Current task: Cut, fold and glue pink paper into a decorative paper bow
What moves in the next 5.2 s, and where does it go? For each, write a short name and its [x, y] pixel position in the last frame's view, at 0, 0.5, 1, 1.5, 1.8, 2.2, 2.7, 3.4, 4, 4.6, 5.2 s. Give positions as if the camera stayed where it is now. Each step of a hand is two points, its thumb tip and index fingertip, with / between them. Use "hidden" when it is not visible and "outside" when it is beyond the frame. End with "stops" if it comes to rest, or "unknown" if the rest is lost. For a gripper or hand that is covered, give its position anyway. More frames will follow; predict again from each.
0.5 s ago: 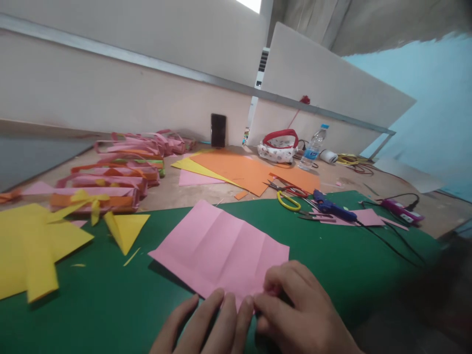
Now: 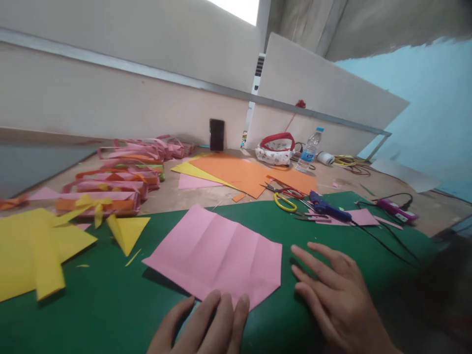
creased pink paper sheet: [221, 259] [225, 265] [229, 271] [232, 269] [231, 272] [232, 272] [232, 272] stops
right hand: [300, 287]/[291, 274] [270, 224]/[261, 211] [238, 228]/[231, 216] [228, 219]/[227, 217] [231, 223]/[232, 231] [223, 222]/[225, 223] [228, 223]/[226, 229] [227, 231]/[227, 234] [230, 234]/[226, 236] [229, 228]/[225, 231] [236, 230]/[241, 235]

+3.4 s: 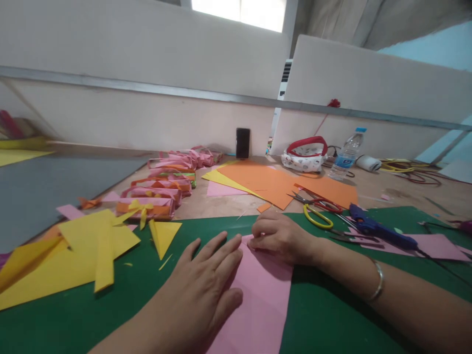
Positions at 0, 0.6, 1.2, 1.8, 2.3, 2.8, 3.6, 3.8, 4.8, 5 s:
creased pink paper sheet: [256, 297] [257, 297] [257, 296] [256, 299] [257, 299] [249, 293] [253, 254] [251, 249] [244, 246] [238, 253]
left hand: [240, 289]/[246, 253] [240, 285]/[251, 248] [243, 287]/[253, 250] [244, 286]/[252, 252] [241, 290]/[254, 253] [233, 261]/[239, 233] [249, 323]/[246, 255] unknown
right hand: [252, 246]/[252, 248] [255, 250]/[251, 250] [254, 243]/[250, 245] [261, 245]/[267, 251] [271, 240]/[263, 236] [263, 236]/[254, 235] [274, 208]/[273, 204] [274, 208]/[275, 205] [275, 224]/[265, 206] [275, 219]/[266, 197]

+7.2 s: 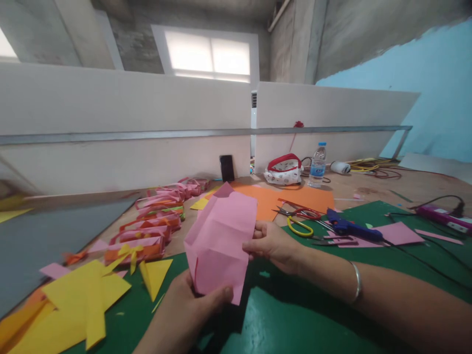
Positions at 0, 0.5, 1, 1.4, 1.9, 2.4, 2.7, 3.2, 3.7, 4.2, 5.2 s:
creased pink paper sheet: [221, 242] [224, 265] [201, 252] [182, 242] [156, 234] [160, 235] [160, 235] [162, 235] [162, 235] [164, 236] [179, 240]
yellow-handled scissors: [294, 221] [294, 221] [296, 222] [287, 216] [259, 249] [256, 256] [257, 256] [256, 257] [256, 256] [256, 255] [254, 260]
right hand: [243, 250]/[240, 235] [247, 275]/[235, 252] [287, 219]/[281, 213] [287, 216]/[283, 207] [240, 254]/[240, 247] [236, 258]/[234, 257] [236, 260]/[234, 258] [237, 265]/[237, 263] [239, 267]/[242, 264] [239, 265]/[239, 262] [236, 264]/[248, 268]

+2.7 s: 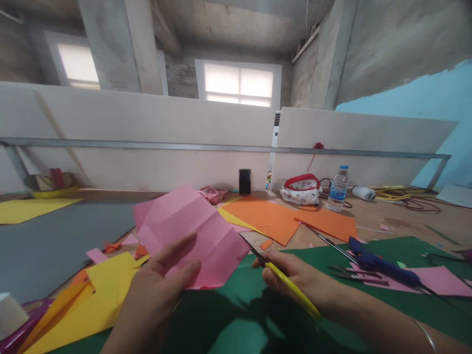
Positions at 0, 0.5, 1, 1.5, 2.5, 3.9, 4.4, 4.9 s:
creased pink paper sheet: [190, 237] [191, 238] [191, 237] [193, 239] [205, 245] [231, 269] [262, 297] [254, 306]
yellow-handled scissors: [279, 273] [278, 273] [277, 273] [277, 272] [275, 277] [285, 253] [291, 243] [290, 254]
left hand: [201, 255]/[194, 238] [201, 255]/[193, 239] [202, 254]/[193, 239] [202, 255]/[194, 240] [213, 263]/[207, 246] [231, 281]/[227, 257] [217, 257]/[220, 267] [249, 278]/[245, 271]
right hand: [258, 274]/[253, 272] [259, 279]/[256, 278] [259, 282]/[260, 280] [259, 280]/[258, 277] [255, 278]/[266, 285] [264, 249]/[266, 244] [274, 255]/[271, 237] [268, 259]/[264, 244]

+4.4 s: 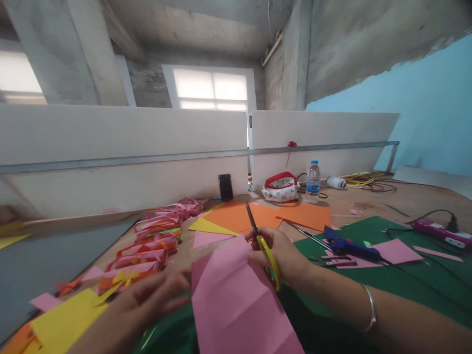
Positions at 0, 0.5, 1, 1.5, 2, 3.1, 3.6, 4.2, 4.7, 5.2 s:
creased pink paper sheet: [237, 307] [229, 318] [216, 322] [213, 323] [213, 324] [212, 326] [213, 327] [215, 329] [215, 333] [218, 335]
yellow-handled scissors: [263, 246] [260, 258] [250, 283] [248, 295] [249, 296] [250, 296] [250, 298] [249, 300] [248, 301] [290, 240]
left hand: [185, 277]/[194, 285] [223, 291]/[220, 284] [213, 284]/[217, 272] [215, 273]/[216, 274] [215, 272]/[214, 276] [220, 274]/[213, 282] [220, 278]/[217, 284] [224, 285]/[220, 287] [230, 290]/[228, 296] [221, 289]/[216, 297]
right hand: [249, 260]/[247, 242] [241, 267]/[239, 251] [237, 304]/[234, 302] [239, 320]/[240, 305] [234, 312]/[242, 305] [231, 317]/[254, 306] [233, 318]/[252, 308] [232, 318]/[254, 310] [232, 319]/[250, 317] [285, 230]/[287, 230]

